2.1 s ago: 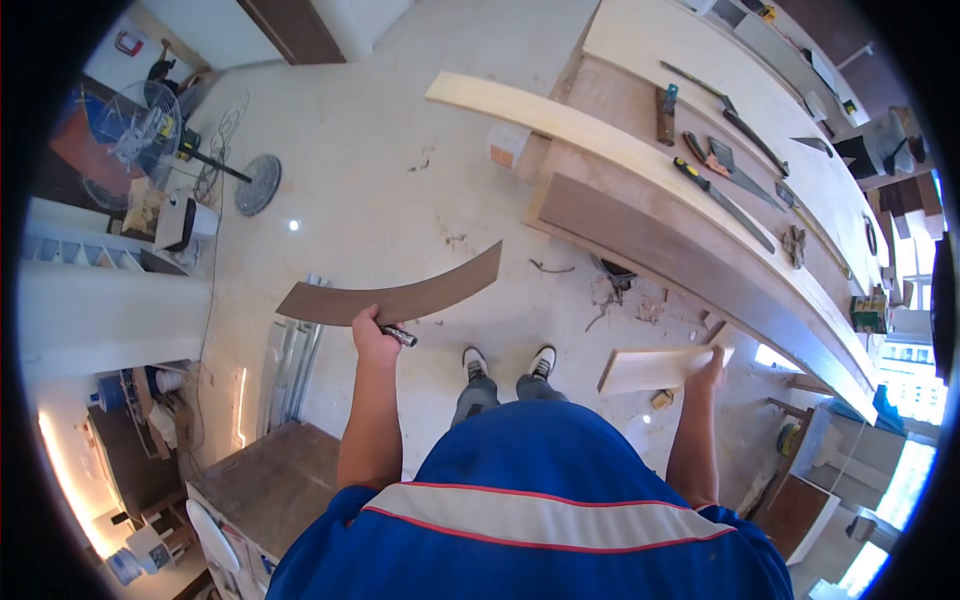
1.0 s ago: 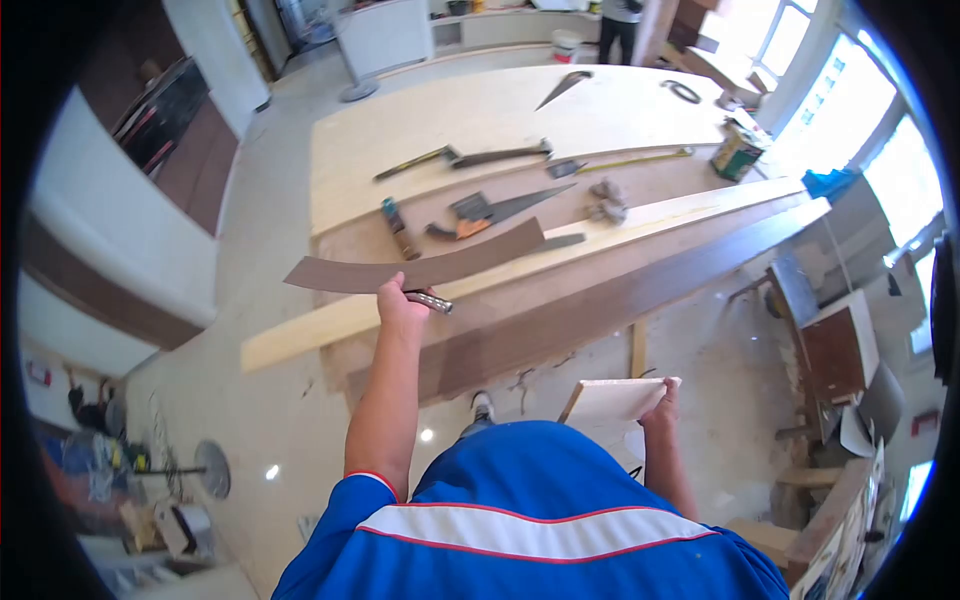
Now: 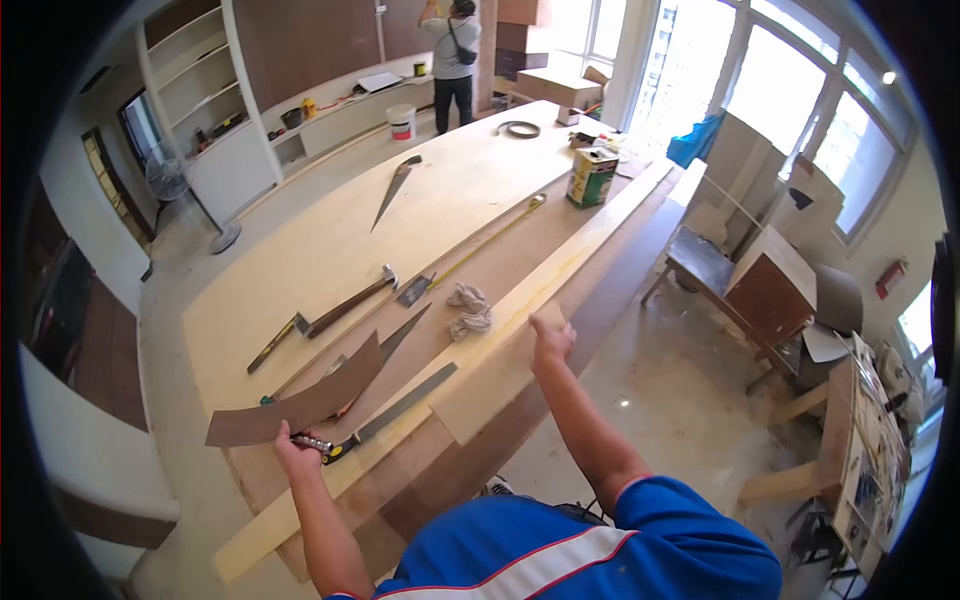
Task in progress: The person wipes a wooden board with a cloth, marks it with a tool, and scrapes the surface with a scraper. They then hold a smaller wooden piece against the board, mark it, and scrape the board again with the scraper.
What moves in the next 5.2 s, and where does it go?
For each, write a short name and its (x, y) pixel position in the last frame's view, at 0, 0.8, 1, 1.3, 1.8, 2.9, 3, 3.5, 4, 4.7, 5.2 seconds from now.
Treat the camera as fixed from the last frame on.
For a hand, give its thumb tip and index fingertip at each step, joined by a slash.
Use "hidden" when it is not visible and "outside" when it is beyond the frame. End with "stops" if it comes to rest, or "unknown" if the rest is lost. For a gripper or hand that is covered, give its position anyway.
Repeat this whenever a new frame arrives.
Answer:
short brown laminate strip: (305, 408) (515, 407) (593, 395) (694, 399) (791, 425) (819, 288) (817, 276) (811, 225) (816, 199) hidden hidden
small pale wooden board: (495, 375) (429, 320) stops
metal utility knife: (312, 442) (517, 453) (588, 439) (667, 419) (615, 443) (710, 312) (708, 317) (703, 307) (698, 298) (734, 299) (742, 352)
left hand: (281, 419)/(291, 422) (504, 421)/(502, 403) (576, 401)/(575, 394) (653, 407)/(643, 420) (600, 456)/(595, 458) (697, 327)/(695, 326) (697, 330)/(694, 330) (704, 325)/(699, 328) (692, 312)/(688, 320) (730, 312)/(729, 315) (741, 359)/(744, 363)
right hand: (531, 320)/(569, 324) (588, 469)/(595, 448) (638, 461)/(638, 455) (721, 457)/(717, 457) (787, 471)/(787, 474) (820, 329)/(821, 326) (820, 316)/(821, 314) (813, 249)/(810, 249) (818, 207)/(810, 206) (781, 193)/(774, 191) (813, 188)/(789, 178)

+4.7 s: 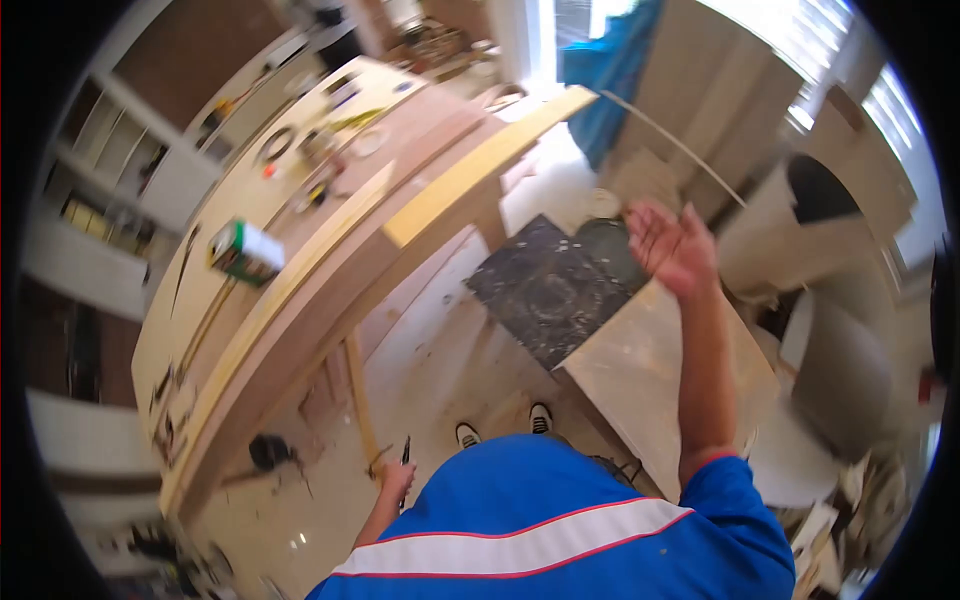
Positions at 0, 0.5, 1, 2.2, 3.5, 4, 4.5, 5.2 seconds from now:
metal utility knife: (405, 457) (403, 525) (379, 538) (254, 489) (199, 453) (193, 374) (199, 380) (199, 380)
gray wiping cloth: (188, 412) (188, 412) (188, 412) (188, 412) (188, 412) (188, 412) (166, 388) (163, 510)
left hand: (415, 464)/(409, 468) (412, 526)/(411, 534) (367, 522)/(372, 525) (249, 483)/(250, 485) (207, 521)/(210, 516) (265, 577)/(271, 579) (232, 560)/(237, 560) (157, 512)/(157, 505)
right hand: (689, 204)/(645, 201) (269, 525)/(198, 417) (200, 511)/(174, 460) (247, 420)/(230, 393) (193, 455)/(197, 457) (191, 383)/(195, 376) (163, 384)/(164, 385) (164, 514)/(159, 511)

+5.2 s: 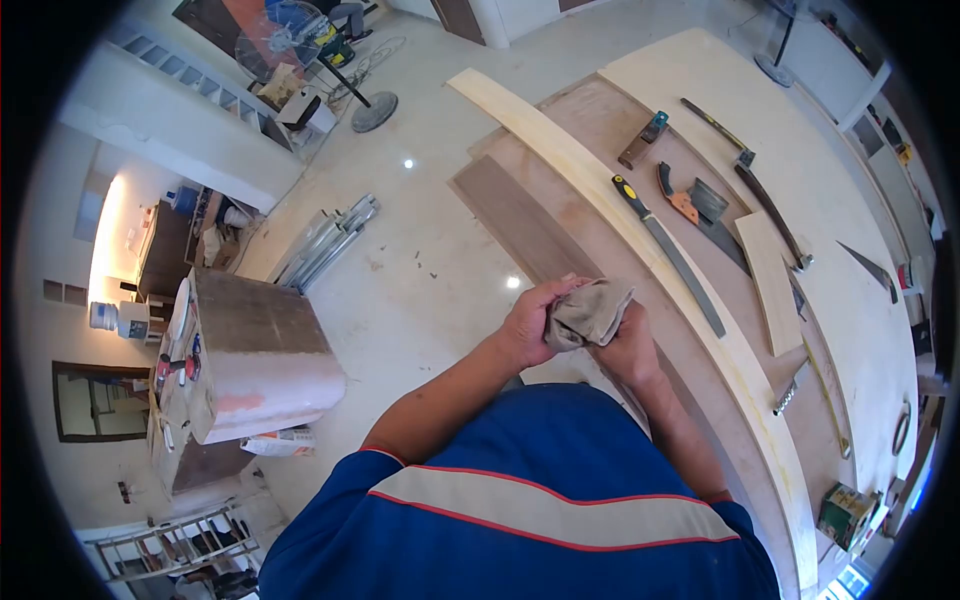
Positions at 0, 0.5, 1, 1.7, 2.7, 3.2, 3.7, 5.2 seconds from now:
gray wiping cloth: (588, 313) (522, 184) (502, 172) (492, 181) (481, 177) (459, 183) hidden hidden
left hand: (572, 277)/(597, 281) (523, 189)/(522, 181) (501, 178)/(500, 172) (489, 174)/(487, 165) (476, 150)/(471, 146) (448, 157)/(443, 153) (563, 233)/(563, 229) (679, 385)/(696, 389)
right hand: (579, 323)/(581, 298) (556, 284)/(588, 249) (548, 293)/(578, 237) (556, 262)/(589, 235) unknown

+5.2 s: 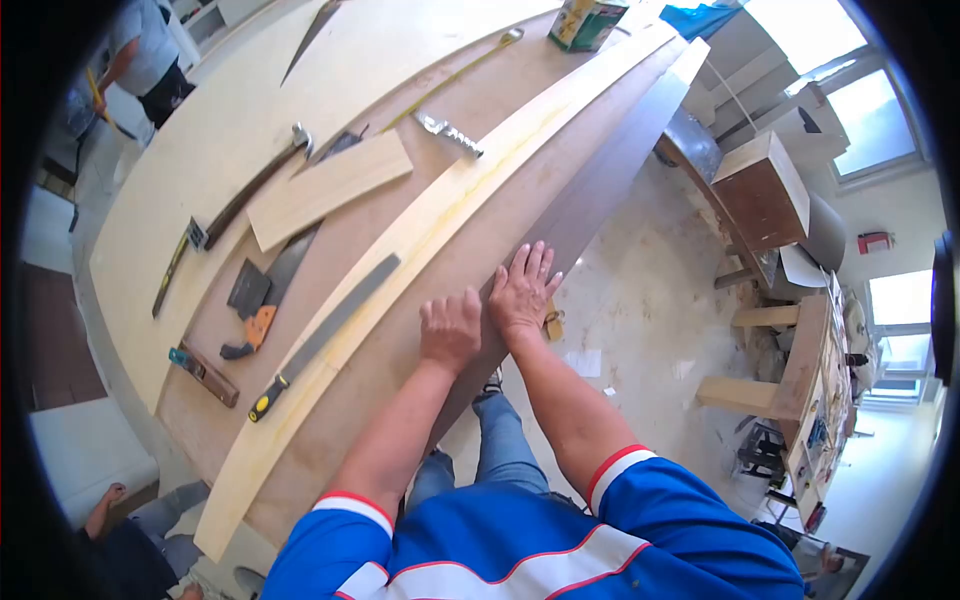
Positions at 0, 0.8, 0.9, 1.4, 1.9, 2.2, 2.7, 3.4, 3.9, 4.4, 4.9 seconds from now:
gray wiping cloth: hidden hidden hidden hidden (313, 506) (289, 540) (297, 539) (327, 483) (459, 358) hidden hidden
left hand: (463, 315)/(465, 294) (409, 384)/(404, 365) (355, 441)/(346, 426) (417, 392)/(399, 377) (319, 509)/(302, 500) (289, 537)/(289, 545) (295, 521)/(301, 530) (355, 491)/(338, 490) (485, 378)/(478, 377) (563, 267)/(564, 261) (585, 237)/(584, 236)

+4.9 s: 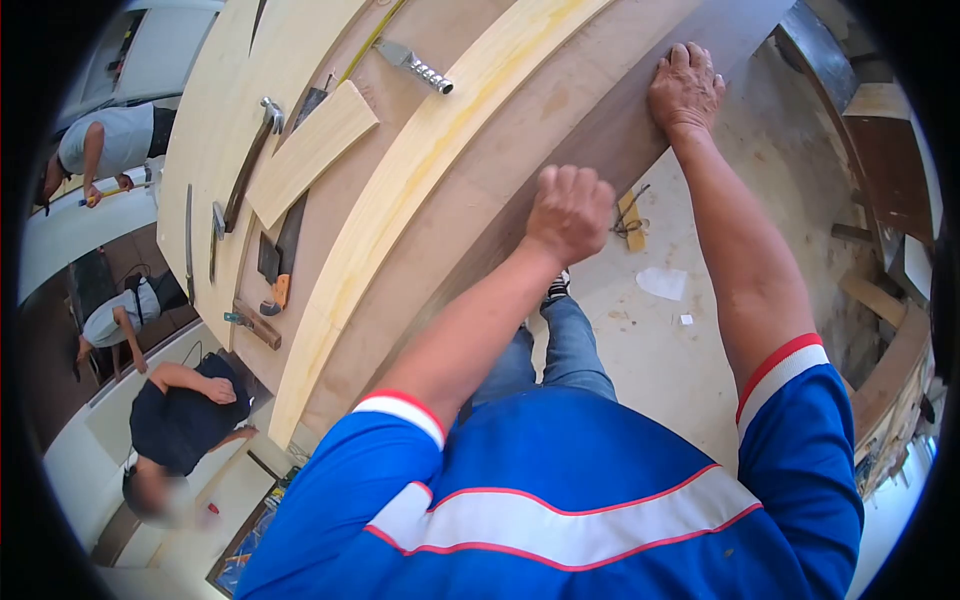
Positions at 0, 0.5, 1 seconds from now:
left hand: (600, 204)/(596, 206) (527, 288)/(523, 284) (639, 185)/(626, 181)

